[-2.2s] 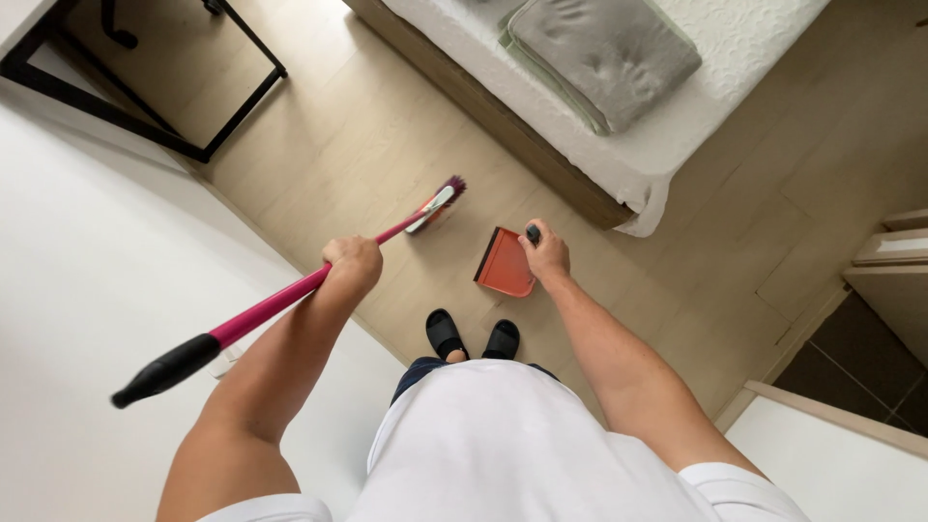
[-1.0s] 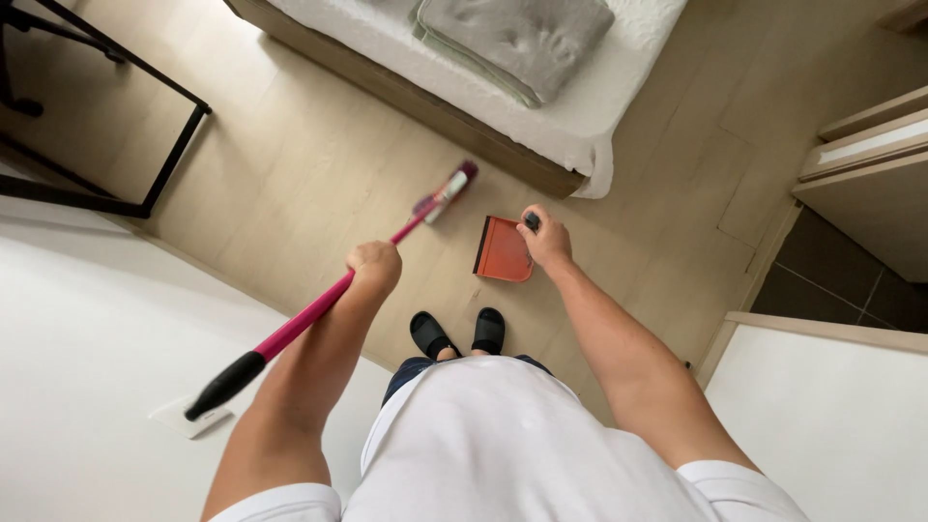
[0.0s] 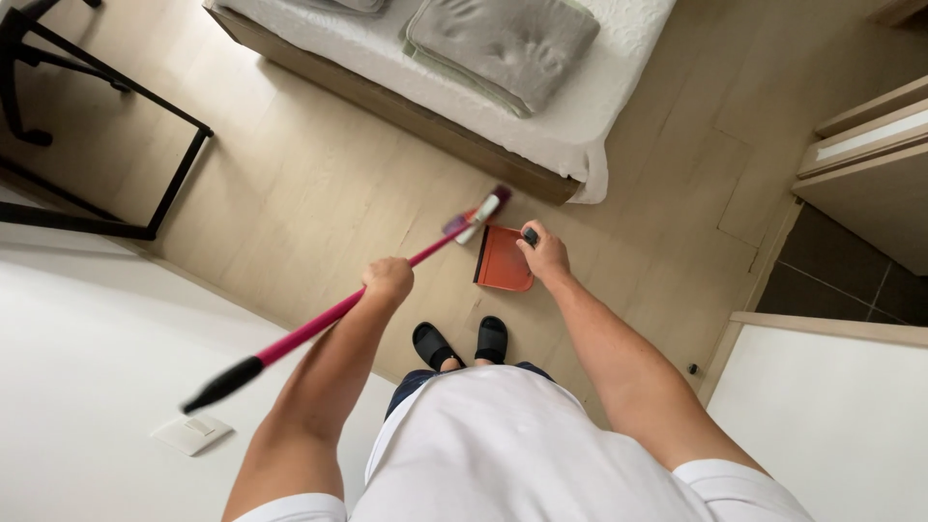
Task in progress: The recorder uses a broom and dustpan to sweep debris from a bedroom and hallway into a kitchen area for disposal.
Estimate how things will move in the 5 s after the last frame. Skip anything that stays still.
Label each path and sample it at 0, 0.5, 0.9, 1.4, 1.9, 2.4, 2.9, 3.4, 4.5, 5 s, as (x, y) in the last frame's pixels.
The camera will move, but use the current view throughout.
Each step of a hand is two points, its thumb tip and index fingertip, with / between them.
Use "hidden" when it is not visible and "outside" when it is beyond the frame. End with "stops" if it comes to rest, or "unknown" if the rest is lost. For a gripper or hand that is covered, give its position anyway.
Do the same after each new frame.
pink-handled broom: (370, 287) (314, 281) (379, 308) (379, 353) (405, 358) (372, 345) (419, 316) (395, 297) (446, 277) (445, 283)
orange long-handled dustpan: (503, 260) (509, 260) (534, 268) (540, 269) (542, 274) (542, 275) (551, 281) (548, 277) (587, 284) (593, 292)
left hand: (399, 272)/(400, 272) (347, 268)/(351, 268) (401, 297)/(399, 289) (397, 339)/(401, 337) (423, 339)/(419, 338) (395, 326)/(399, 320) (440, 302)/(438, 297) (424, 289)/(422, 282) (472, 274)/(468, 269) (476, 276)/(470, 279)
right hand: (517, 241)/(525, 232) (535, 242)/(543, 233) (554, 244)/(560, 233) (564, 247)/(570, 237) (556, 256)/(561, 245) (564, 250)/(570, 239) (572, 250)/(578, 243) (584, 249)/(590, 242) (619, 258)/(628, 251) (625, 273)/(634, 265)

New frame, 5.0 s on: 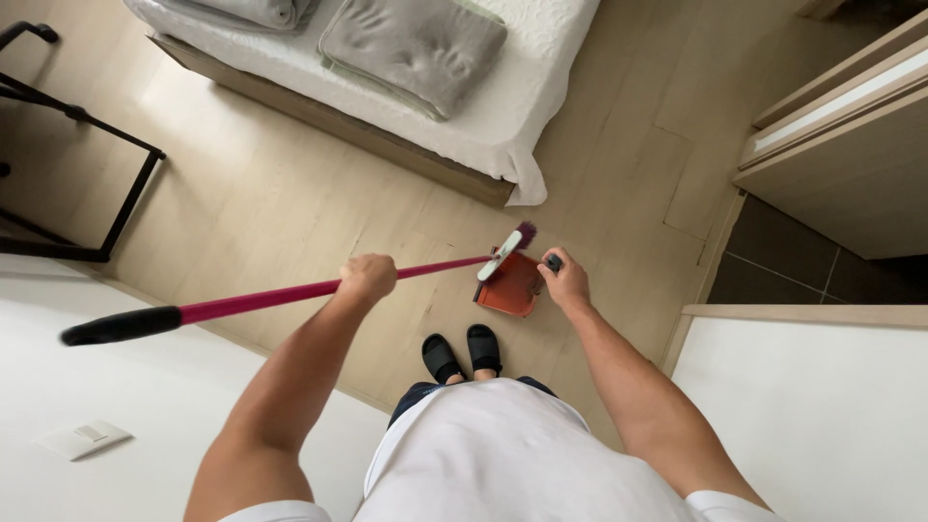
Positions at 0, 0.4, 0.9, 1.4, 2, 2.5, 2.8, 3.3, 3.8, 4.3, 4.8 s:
pink-handled broom: (355, 283) (349, 283) (347, 289) (404, 252) (378, 239) (375, 243) (376, 241) (369, 254) (353, 267) (355, 267) (334, 251)
orange long-handled dustpan: (509, 286) (512, 284) (514, 283) (529, 282) (529, 284) (524, 274) (483, 238) (473, 245) (454, 232) (446, 252) (444, 256)
left hand: (385, 275)/(383, 278) (376, 278)/(371, 276) (378, 282)/(375, 284) (424, 256)/(422, 251) (410, 235)/(406, 234) (407, 230)/(399, 226) (404, 236)/(397, 232) (398, 254)/(391, 248) (369, 282)/(364, 276) (282, 256)/(276, 232) (332, 191)/(313, 200)
right hand: (538, 265)/(547, 257) (545, 268)/(552, 261) (546, 267)/(554, 261) (559, 265)/(569, 260) (556, 267)/(565, 263) (622, 264)/(619, 269) (637, 301)/(641, 304) (619, 304)/(620, 308) (587, 270)/(587, 279) (504, 271)/(508, 273) (493, 269)/(497, 270)

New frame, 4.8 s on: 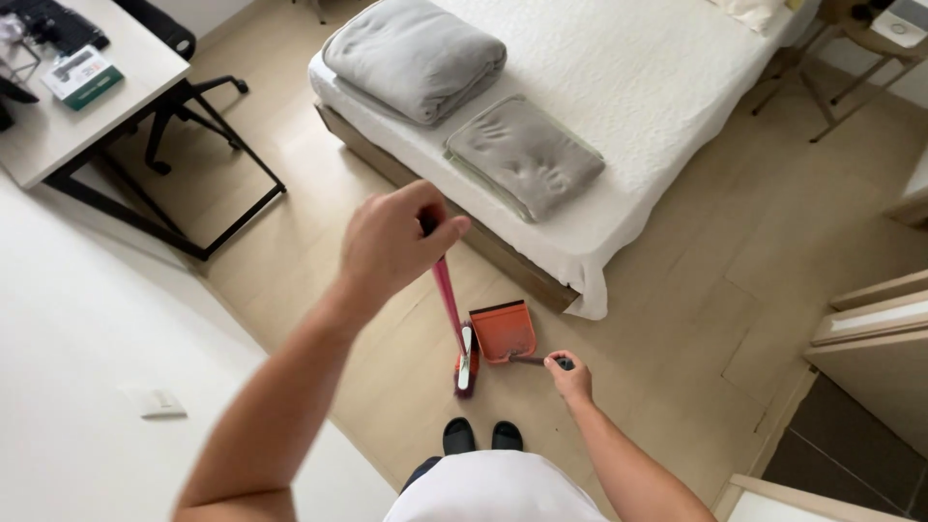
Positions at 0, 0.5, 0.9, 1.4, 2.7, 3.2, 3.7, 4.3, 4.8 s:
pink-handled broom: (445, 286) (398, 315) (389, 327) (386, 330) (364, 334) (330, 414) (291, 465) (273, 482) (274, 493)
orange long-handled dustpan: (503, 332) (474, 316) (453, 314) (449, 310) (466, 319) (442, 321) (409, 350) (413, 369) (408, 374)
left hand: (461, 239)/(443, 241) (397, 262)/(392, 295) (390, 276)/(383, 307) (386, 285)/(376, 314) (361, 301)/(367, 326) (310, 385)/(332, 410) (268, 445)/(296, 462) (245, 470)/(271, 473) (251, 478)/(254, 485)
right hand: (546, 359)/(549, 361) (550, 359)/(554, 353) (545, 364)/(549, 358) (536, 354)/(539, 348) (471, 273)/(470, 258) (398, 292)/(380, 280) (321, 357)/(309, 347) (314, 388)/(301, 378) (316, 396)/(299, 389)

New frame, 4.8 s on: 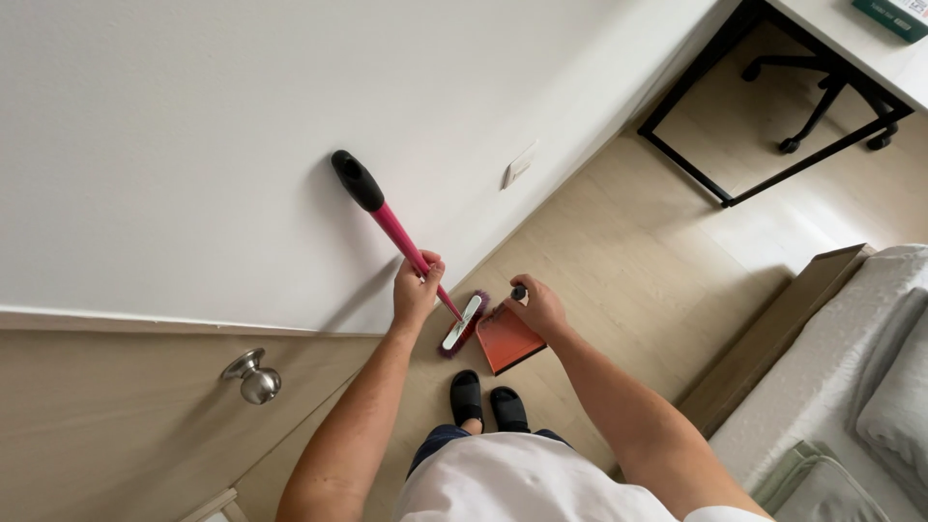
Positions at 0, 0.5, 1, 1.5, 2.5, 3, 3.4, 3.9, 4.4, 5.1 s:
pink-handled broom: (428, 276) (432, 241) stops
light wooden door with round knob: (160, 421) (160, 421) (160, 421) outside outside outside outside outside outside outside
left hand: (444, 263)/(437, 263) (428, 302)/(402, 283) (306, 408)/(278, 403) (283, 427)/(249, 422) outside outside outside outside outside outside
right hand: (507, 302)/(515, 283) (488, 290)/(495, 265) (322, 375)/(322, 354) (274, 354)/(283, 369) (392, 496)/(353, 442) outside outside outside outside outside

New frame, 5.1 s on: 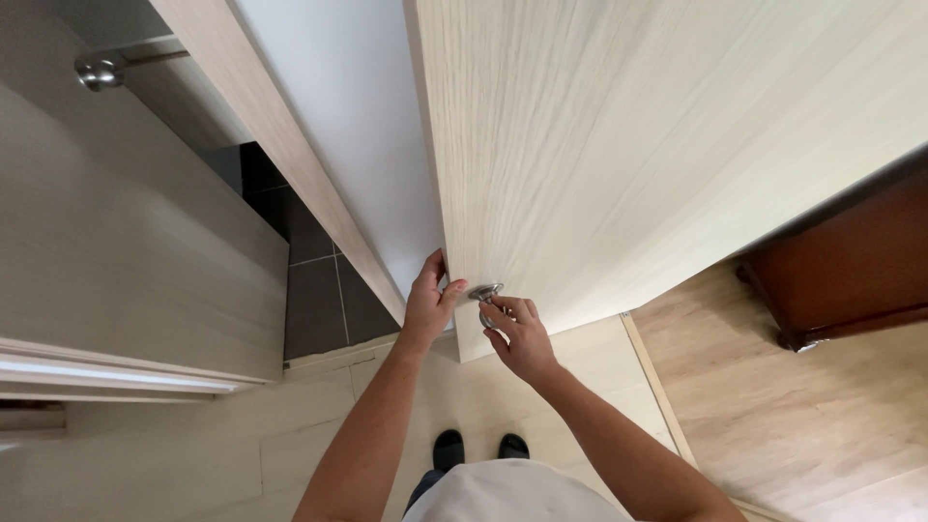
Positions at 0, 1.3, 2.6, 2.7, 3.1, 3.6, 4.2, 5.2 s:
pink-handled broom: outside outside outside outside outside outside outside (881, 452)
light wooden door with round knob: (624, 145) (644, 138) (813, 381) stops
left hand: (468, 280)/(452, 249) (465, 270)/(449, 239) outside outside outside outside outside outside/(910, 485)
right hand: (487, 331)/(482, 304) (488, 326)/(478, 291) outside outside outside outside outside outside

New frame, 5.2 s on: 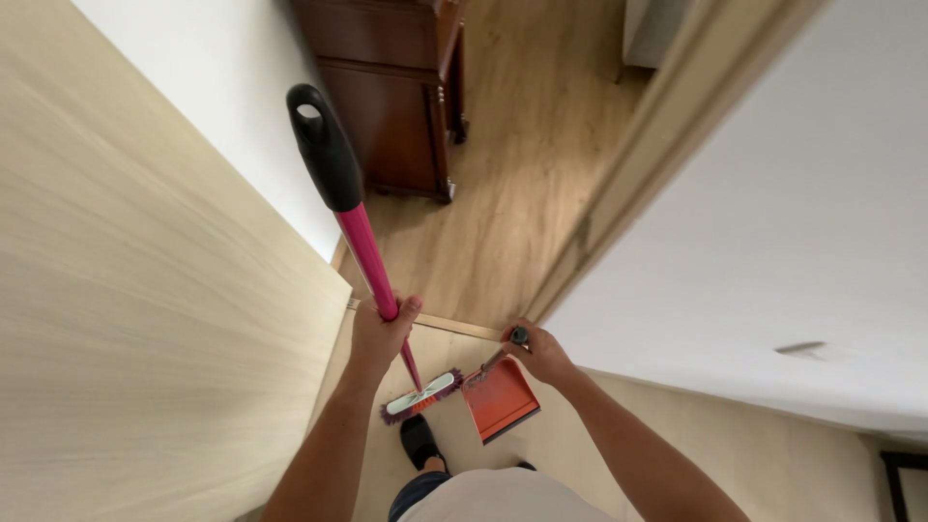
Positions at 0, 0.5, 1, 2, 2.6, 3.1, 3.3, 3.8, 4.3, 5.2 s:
pink-handled broom: (390, 316) (295, 212) (377, 88) outside outside outside outside outside outside outside
orange long-handled dustpan: (500, 400) (451, 329) (484, 262) (570, 172) (581, 99) (569, 23) (560, 2) outside outside outside
left hand: (421, 298)/(407, 325) (328, 202)/(320, 229) (405, 91)/(392, 115) outside outside outside outside outside outside outside
right hand: (504, 346)/(508, 339) (448, 226)/(456, 221) (497, 143)/(503, 138) (629, 17)/(634, 15) outside outside outside outside outside outside

